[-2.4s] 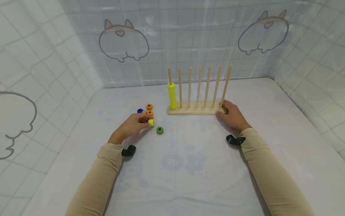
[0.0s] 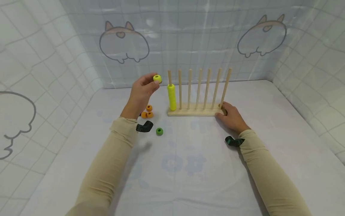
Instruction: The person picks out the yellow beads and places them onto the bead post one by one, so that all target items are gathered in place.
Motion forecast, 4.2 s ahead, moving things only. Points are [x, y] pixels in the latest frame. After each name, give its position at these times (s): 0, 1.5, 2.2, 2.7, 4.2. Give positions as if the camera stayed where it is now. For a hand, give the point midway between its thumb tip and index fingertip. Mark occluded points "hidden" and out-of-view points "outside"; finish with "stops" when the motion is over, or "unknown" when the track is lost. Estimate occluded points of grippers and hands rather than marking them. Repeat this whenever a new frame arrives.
yellow bead: [157, 79] [166, 68] [169, 70] [169, 73] [171, 83]
left hand: [152, 77] [161, 66] [165, 68] [164, 70] [158, 73]

